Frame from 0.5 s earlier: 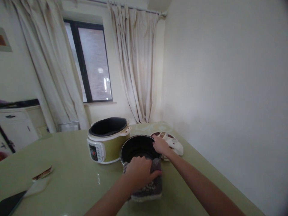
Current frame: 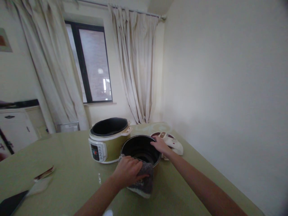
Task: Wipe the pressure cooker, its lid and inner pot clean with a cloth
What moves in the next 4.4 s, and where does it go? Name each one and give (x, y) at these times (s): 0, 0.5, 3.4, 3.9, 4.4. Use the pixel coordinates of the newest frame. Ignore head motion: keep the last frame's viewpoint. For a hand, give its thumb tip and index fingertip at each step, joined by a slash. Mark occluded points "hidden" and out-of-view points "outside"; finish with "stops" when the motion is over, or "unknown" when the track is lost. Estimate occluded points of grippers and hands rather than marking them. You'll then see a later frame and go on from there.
gray-purple patterned cloth: (143, 179) (156, 177) hidden hidden (129, 152)
copper-colored inner pot: (142, 155) (140, 155) (140, 167) stops
left hand: (147, 176)/(139, 169) (158, 172)/(150, 170) unknown
right hand: (152, 143)/(151, 139) (157, 149)/(153, 148) (152, 145)/(152, 144) stops

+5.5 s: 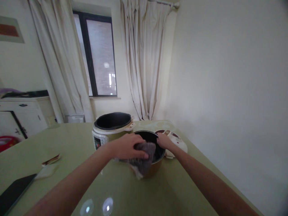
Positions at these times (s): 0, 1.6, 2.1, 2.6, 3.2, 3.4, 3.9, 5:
gray-purple patterned cloth: (143, 157) (165, 165) (134, 170) (163, 175) (138, 171) (141, 174) (153, 175) (141, 166)
copper-colored inner pot: (151, 153) (144, 152) (147, 155) (143, 152) (148, 154) (147, 153) (145, 151) (151, 154)
left hand: (146, 158)/(144, 150) (166, 165)/(160, 161) (136, 172)/(134, 160) (163, 172)/(156, 166) (138, 172)/(134, 162) (143, 173)/(138, 163) (152, 176)/(147, 167) (137, 163)/(138, 158)
right hand: (158, 139)/(157, 138) (161, 149)/(157, 145) (160, 147)/(155, 141) (160, 151)/(157, 144) (159, 149)/(156, 142) (159, 147)/(157, 142) (162, 151)/(158, 143) (162, 151)/(161, 145)

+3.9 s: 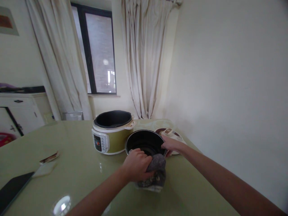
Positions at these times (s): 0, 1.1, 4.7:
gray-purple patterned cloth: (154, 173) (142, 164) (145, 143)
copper-colored inner pot: (146, 149) (152, 152) (157, 160)
left hand: (153, 174)/(147, 165) (138, 161)/(139, 156) (155, 130)/(154, 128)
right hand: (162, 149)/(158, 142) (163, 150)/(161, 143) (166, 165)/(165, 159)

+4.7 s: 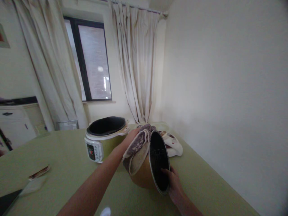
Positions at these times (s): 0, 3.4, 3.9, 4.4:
gray-purple patterned cloth: (137, 148) hidden (122, 189) (132, 186)
copper-colored inner pot: (149, 164) (141, 128) stops
right hand: (160, 169)/(160, 162) (147, 125)/(149, 126) (140, 159)/(135, 156) (146, 164)/(145, 157)

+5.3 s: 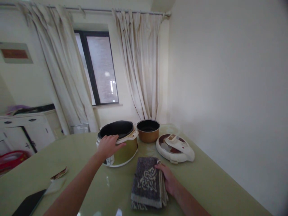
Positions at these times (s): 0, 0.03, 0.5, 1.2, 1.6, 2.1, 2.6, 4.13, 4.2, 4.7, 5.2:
gray-purple patterned cloth: (148, 182) (148, 181) (149, 174) (137, 164) (130, 142) (123, 151) (106, 165) (104, 167) (113, 165) (146, 156) (135, 172)
white and gold pressure cooker body: (118, 144) (118, 144) (117, 153) (119, 156) (116, 157) (118, 156) (118, 152) (119, 148) (119, 146) (120, 156) (119, 154)
left hand: (125, 143)/(117, 142) (125, 143)/(117, 142) (135, 147)/(126, 149) (110, 143)/(109, 155) (107, 143)/(109, 154) (103, 144)/(109, 154) (98, 147)/(110, 146) (95, 146)/(105, 150) (98, 146)/(106, 151) (125, 146)/(123, 151) (128, 146)/(126, 153)
right hand: (154, 166)/(154, 165) (155, 165)/(153, 164) (155, 159)/(151, 159) (132, 171)/(136, 159) (127, 147)/(128, 136) (121, 159)/(122, 147) (102, 184)/(103, 168) (102, 178)/(102, 169) (109, 179)/(109, 165) (147, 144)/(141, 145) (131, 176)/(134, 161)

